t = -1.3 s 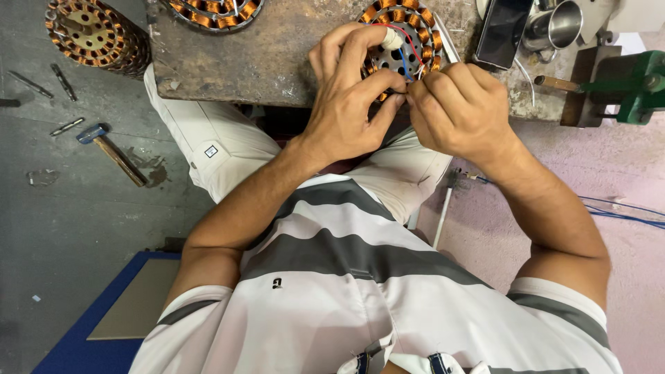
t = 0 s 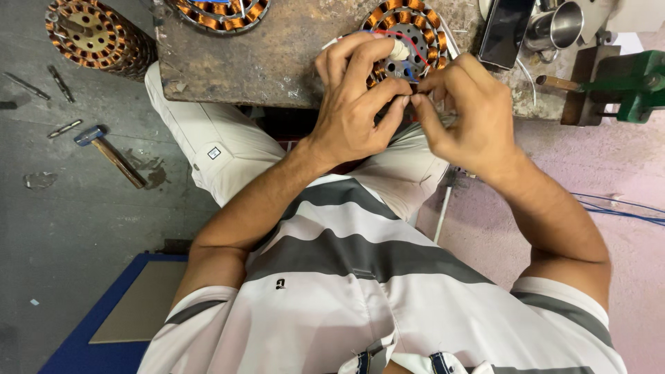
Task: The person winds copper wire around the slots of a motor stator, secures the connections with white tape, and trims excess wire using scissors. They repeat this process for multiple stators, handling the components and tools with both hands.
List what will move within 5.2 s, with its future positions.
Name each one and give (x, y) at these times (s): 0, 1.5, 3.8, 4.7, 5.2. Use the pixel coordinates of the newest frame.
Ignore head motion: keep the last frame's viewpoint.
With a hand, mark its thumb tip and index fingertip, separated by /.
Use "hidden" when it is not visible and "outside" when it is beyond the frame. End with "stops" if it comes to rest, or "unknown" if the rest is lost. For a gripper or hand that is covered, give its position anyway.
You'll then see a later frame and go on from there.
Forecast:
copper-wound stator with red and blue leads: (404, 47) (426, 63) outside outside outside
copper-wound stator with grey core: hidden hidden outside outside (448, 24)
left hand: (403, 103)/(401, 93) (419, 121)/(433, 78) outside outside (430, 91)/outside
right hand: (420, 100)/(428, 93) (435, 130)/(449, 113) (367, 138)/(369, 139) (363, 147)/(364, 148) (504, 77)/(512, 64)

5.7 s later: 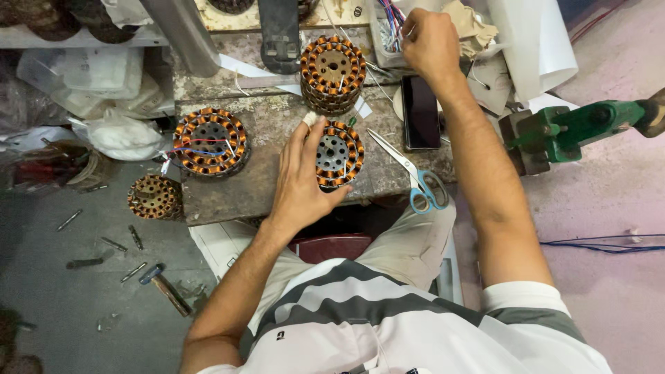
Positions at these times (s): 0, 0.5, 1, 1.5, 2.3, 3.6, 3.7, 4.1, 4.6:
red, blue and black wire bundle with connector: hidden hidden (420, 34) (419, 64) (353, 203) (345, 212) (345, 212) (347, 215) (346, 231)
left hand: (348, 189)/(319, 119) (339, 191)/(307, 135) (343, 193)/(322, 145) (353, 196)/(340, 153) (346, 191)/(365, 195) (366, 212)/(363, 207) (366, 211)/(362, 209) (370, 217)/(367, 211) (381, 246)/(384, 243)
right hand: (407, 36)/(406, 30) (420, 37)/(403, 8) (447, 72)/(432, 34) (430, 97)/(427, 23) (362, 251)/(379, 178) (376, 209)/(384, 203) (385, 204)/(389, 204) (381, 214)/(392, 208) (440, 200)/(443, 209)

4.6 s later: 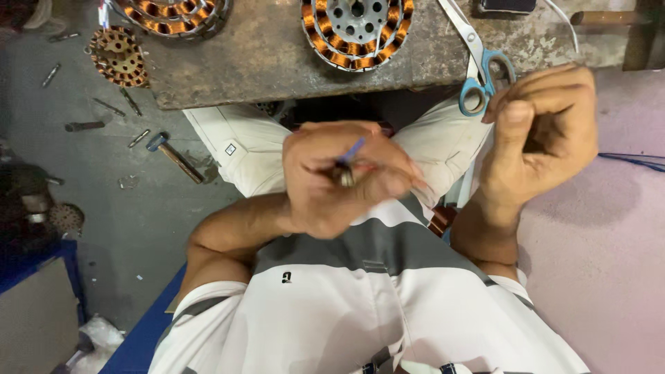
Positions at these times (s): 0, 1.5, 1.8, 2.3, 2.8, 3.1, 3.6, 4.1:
copper-wound stator with grey core: (356, 14) (356, 14) (356, 14) (356, 14) (356, 14) (356, 14) (356, 14) (345, 4)
red, blue and black wire bundle with connector: (351, 159) hidden (354, 297) (351, 120) (343, 120) (344, 122) (324, 43) (352, 18)
left hand: (406, 186)/(411, 179) outside/(411, 366) (400, 321)/(426, 313) (387, 126)/(390, 119) (376, 123)/(377, 117) (376, 124)/(375, 119) (345, 36)/(337, 23) (359, 24)/(354, 10)
right hand: (522, 97)/(518, 108) (430, 114)/(447, 126) (436, 119)/(453, 126) (400, 124)/(416, 117) (418, 109)/(430, 113) (378, 115)/(393, 111) (405, 31)/(386, 5) (392, 17)/(388, 8)

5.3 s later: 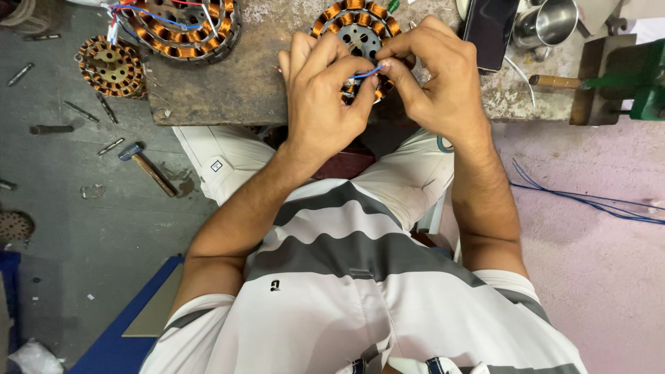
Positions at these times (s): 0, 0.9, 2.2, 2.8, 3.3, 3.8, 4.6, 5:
red, blue and black wire bundle with connector: (364, 75) (366, 86) (355, 88) (349, 88) (350, 92) (350, 89) (346, 96) (346, 97)
left hand: (375, 80)/(368, 72) (373, 87)/(373, 76) (360, 90)/(359, 76) (355, 88)/(353, 77) (360, 87)/(358, 76) (363, 87)/(357, 78) stops
right hand: (387, 65)/(389, 59) (383, 61)/(384, 48) (388, 72)/(389, 64) (380, 96)/(384, 88) (387, 68)/(388, 61) (385, 63)/(385, 52) (382, 69)/(387, 62) (381, 66)/(383, 59)

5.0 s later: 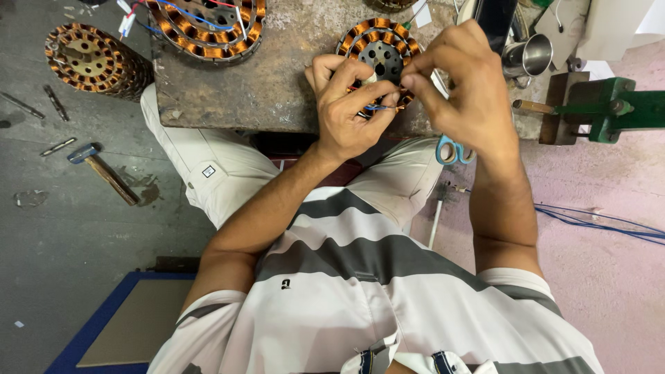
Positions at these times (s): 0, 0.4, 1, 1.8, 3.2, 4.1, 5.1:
right hand: (410, 83)/(414, 78) (408, 107)/(414, 100) (412, 102)/(419, 98) (414, 102)/(417, 93) (417, 90)/(420, 87) (417, 78)/(421, 75) (413, 106)/(418, 101)

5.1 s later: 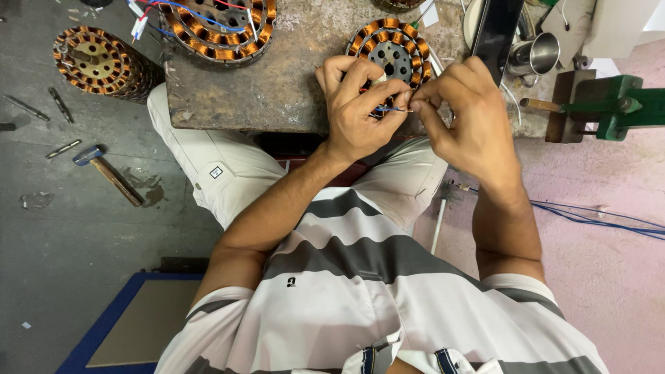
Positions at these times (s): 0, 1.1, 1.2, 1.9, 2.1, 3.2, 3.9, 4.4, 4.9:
blue-handled scissors: (442, 75) (442, 75) (442, 75) (442, 75) (442, 75) (434, 182) (424, 167) (478, 105) (451, 84)
right hand: (419, 104)/(423, 99) (421, 104)/(425, 101) (424, 96)/(428, 94) (426, 90)/(430, 86) (440, 92)/(452, 77) (472, 209)/(433, 209) (458, 196)/(423, 206) (469, 141)/(487, 135) (430, 129)/(421, 111)

